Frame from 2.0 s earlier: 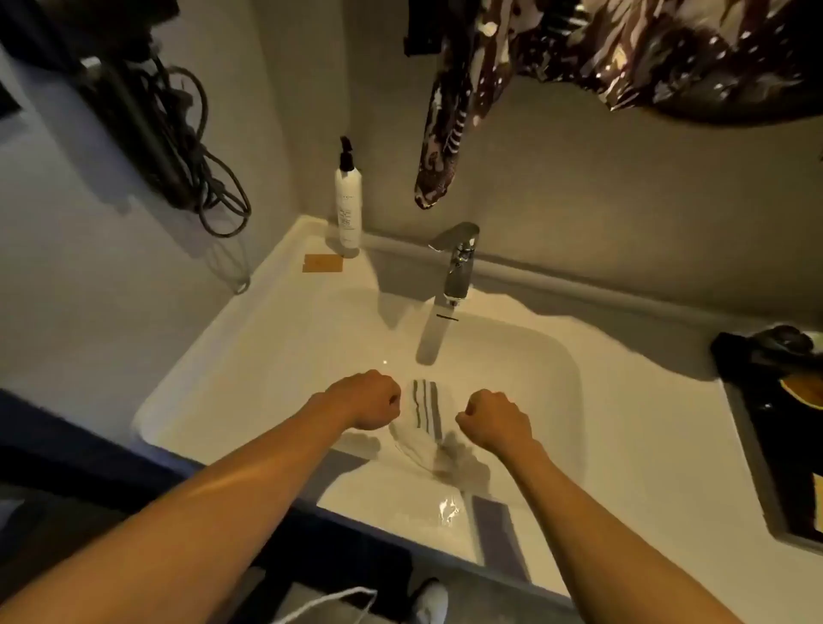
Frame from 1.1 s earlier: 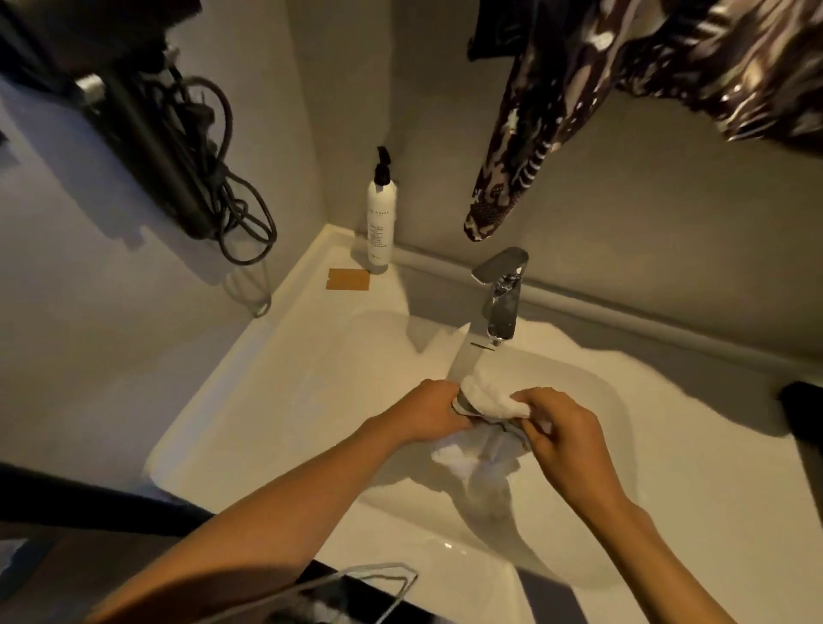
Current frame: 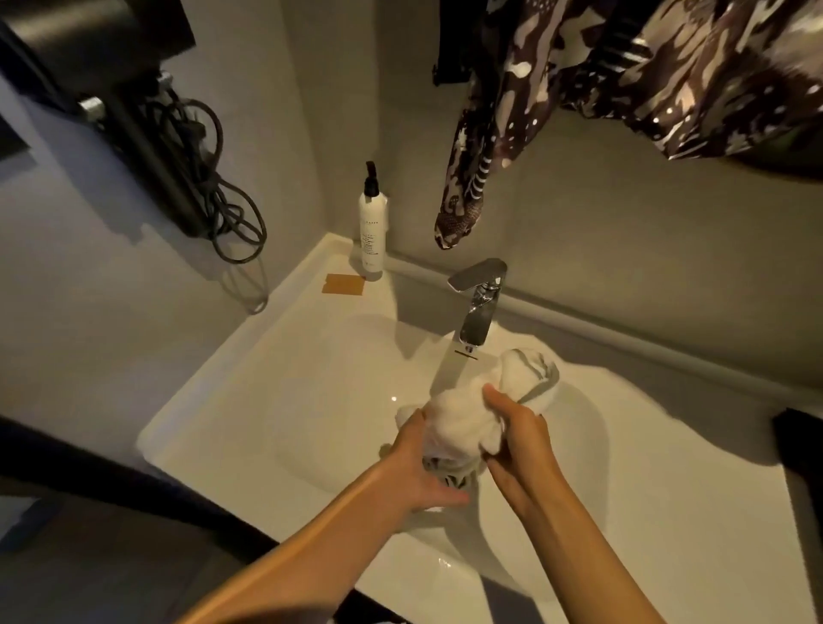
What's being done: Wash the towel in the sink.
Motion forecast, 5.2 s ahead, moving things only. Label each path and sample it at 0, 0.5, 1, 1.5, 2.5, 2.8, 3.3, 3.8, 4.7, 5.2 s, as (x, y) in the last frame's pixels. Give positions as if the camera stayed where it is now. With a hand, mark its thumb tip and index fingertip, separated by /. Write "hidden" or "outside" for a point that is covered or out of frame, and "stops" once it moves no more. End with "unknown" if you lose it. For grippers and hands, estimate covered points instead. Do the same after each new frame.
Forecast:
white towel with grey stripes: (473, 412) (453, 420) (501, 439) (482, 430) (471, 448) (495, 440) (488, 431) (483, 448) (535, 416) (560, 413)
left hand: (443, 401)/(451, 438) (468, 395)/(463, 392) (534, 388)/(523, 402) (510, 393)/(510, 396) (519, 387)/(495, 421) (513, 378)/(502, 395) (512, 380)/(507, 396) (500, 410)/(501, 424) (491, 390)/(500, 350) (537, 349)/(521, 358)
right hand: (480, 396)/(477, 391) (454, 439)/(454, 408) (523, 418)/(458, 408) (448, 445)/(450, 428) (447, 472)/(466, 449) (526, 420)/(469, 434) (463, 448)/(464, 444) (458, 464)/(460, 454) (562, 415)/(526, 410) (569, 394)/(558, 373)

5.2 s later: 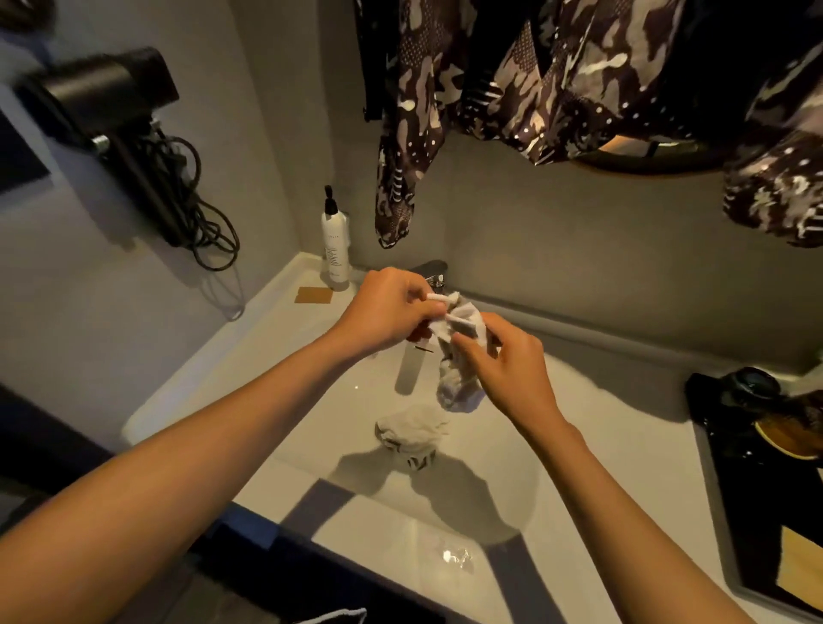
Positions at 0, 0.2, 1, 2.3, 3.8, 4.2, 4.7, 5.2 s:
white towel with grey stripes: (455, 347) (436, 312) (473, 328) (456, 392) (521, 411) (507, 405) (530, 377) (571, 443)
left hand: (440, 304)/(430, 313) (369, 257)/(379, 264) (478, 276)/(474, 279) (442, 185)/(434, 221) (431, 376)/(435, 361) (405, 337)/(408, 332) (399, 261)/(401, 257) (732, 314)/(759, 310)
right hand: (463, 334)/(456, 321) (513, 309)/(498, 290) (512, 275)/(532, 300) (489, 373)/(467, 374) (646, 337)/(623, 361) (630, 398)/(620, 399) (745, 405)/(716, 410) (673, 484)/(706, 416)

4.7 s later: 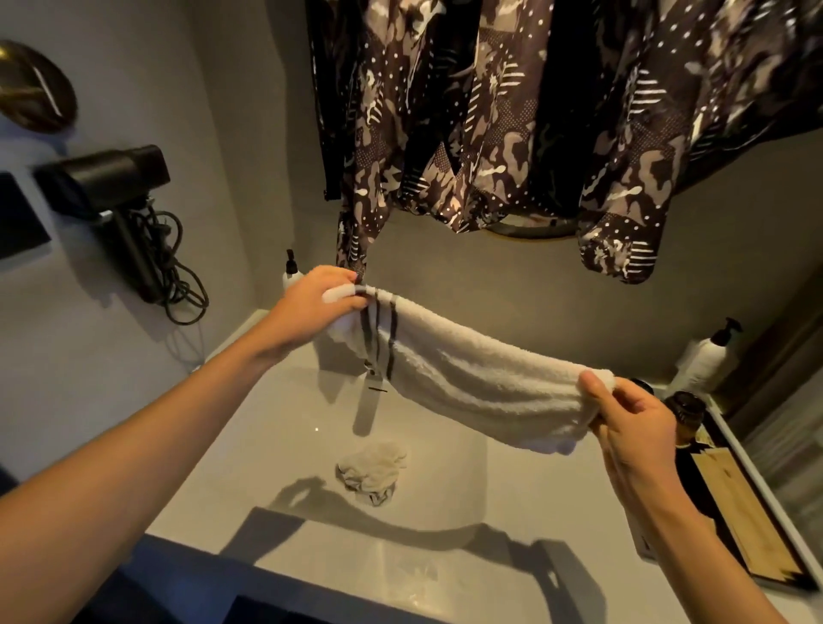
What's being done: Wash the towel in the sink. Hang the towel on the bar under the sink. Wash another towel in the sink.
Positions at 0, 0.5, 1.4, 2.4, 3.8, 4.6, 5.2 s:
white towel with grey stripes: (463, 376) (482, 393) outside outside outside outside outside
left hand: (363, 301)/(364, 298) (555, 310)/(566, 306) outside outside outside outside outside
right hand: (590, 374)/(578, 383) (548, 419)/(564, 379) outside outside outside outside outside

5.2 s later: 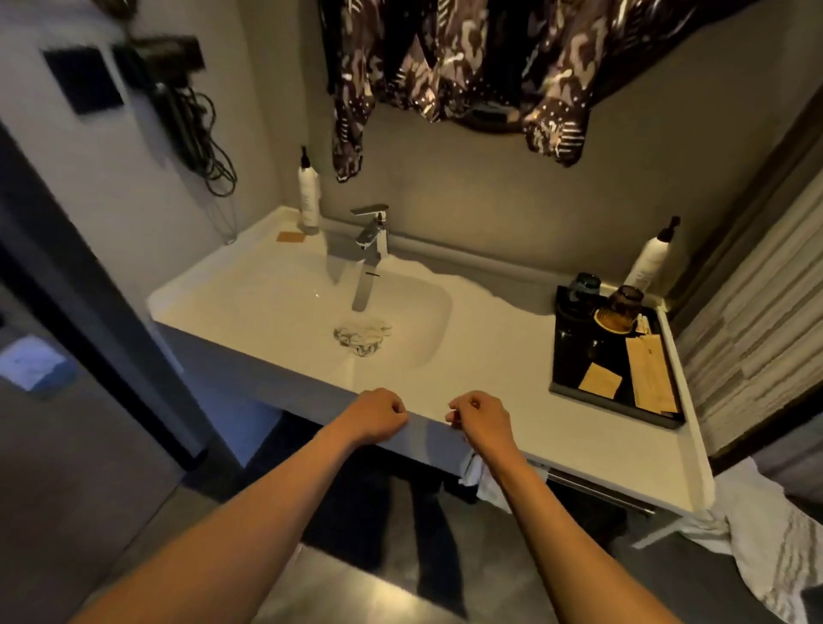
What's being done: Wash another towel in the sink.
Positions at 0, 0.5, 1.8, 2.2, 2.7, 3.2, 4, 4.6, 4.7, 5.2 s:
white towel with grey stripes: (363, 337) (363, 337) (360, 305) (361, 305) (353, 292) (364, 302) (341, 325) (347, 321) (351, 314) (363, 294)
left hand: (397, 420)/(392, 429) (332, 328)/(331, 339) (349, 250)/(360, 269) (361, 268)/(361, 270) (373, 271)/(361, 263) (373, 277)/(365, 265) (346, 301)/(346, 291) (370, 285)/(367, 295) (369, 282)/(369, 296) (385, 263)/(373, 267)
right hand: (462, 408)/(449, 419) (376, 322)/(370, 330) (364, 275)/(365, 278) (388, 278)/(381, 279) (351, 263)/(336, 262) (338, 281)/(341, 282) (326, 311)/(330, 311) (331, 311)/(347, 308) (332, 293)/(341, 297) (350, 260)/(344, 269)

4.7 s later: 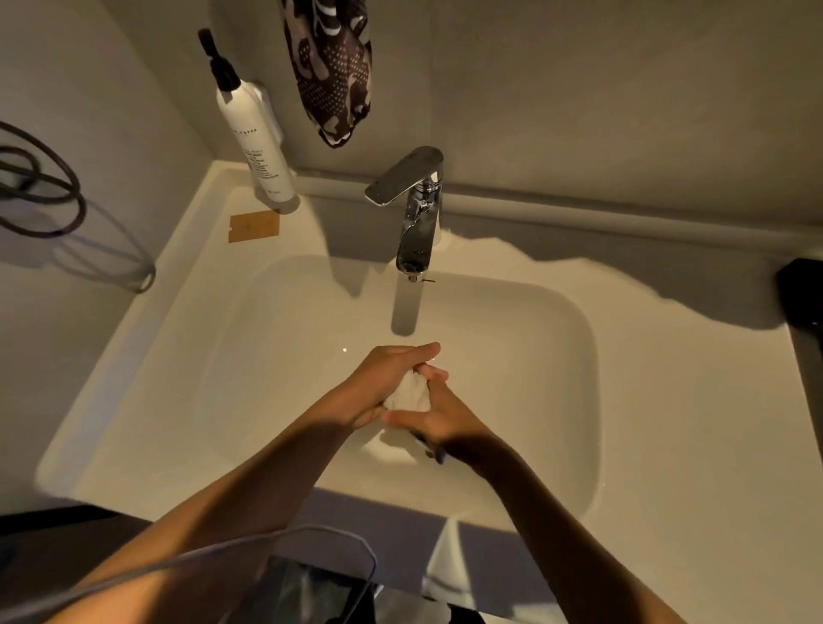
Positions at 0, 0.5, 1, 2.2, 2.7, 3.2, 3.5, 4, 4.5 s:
white towel with grey stripes: (409, 392) (432, 376) (420, 375) (485, 344) (500, 324) (538, 280) (536, 313) (514, 344) (557, 313)
left hand: (438, 349)/(440, 369) (474, 326)/(454, 347) (433, 338)/(435, 351) (432, 322)/(446, 331) (455, 278)/(448, 304) outside/(503, 72) (523, 161)/(508, 207) (541, 303)/(542, 232) (367, 284)/(359, 238)
right hand: (378, 416)/(389, 385) (409, 366)/(390, 355) (395, 399)/(403, 402) (508, 330)/(477, 317) (552, 293)/(503, 296) outside/(644, 118) (656, 74)/(653, 139) (633, 248)/(514, 298) (654, 235)/(594, 242)

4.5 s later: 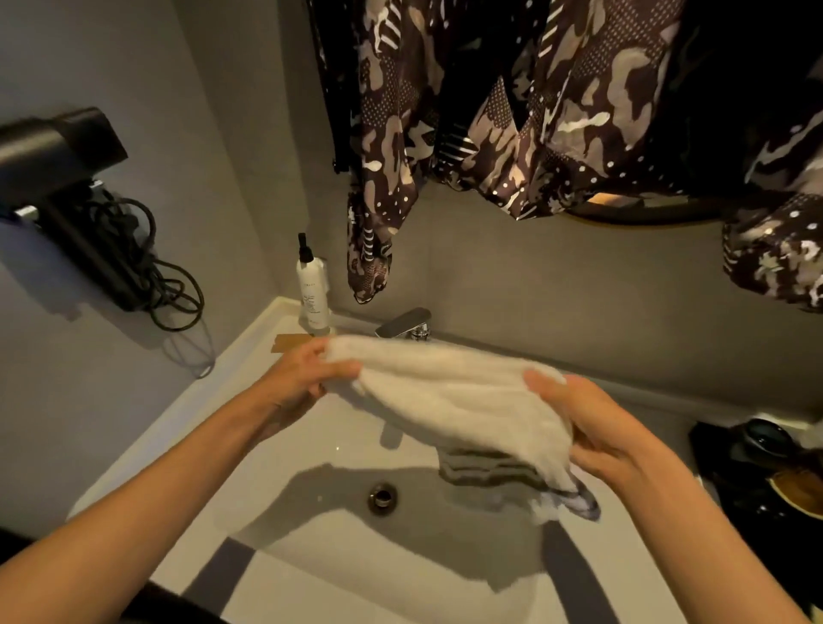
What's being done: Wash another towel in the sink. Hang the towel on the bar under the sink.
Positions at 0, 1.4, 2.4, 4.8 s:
white towel with grey stripes: (469, 412) (465, 401) (454, 337) outside
left hand: (362, 374)/(364, 355) (382, 376)/(378, 364) (333, 257)/(320, 267) outside
right hand: (524, 374)/(498, 375) (553, 390)/(541, 376) (612, 321)/(612, 332) outside

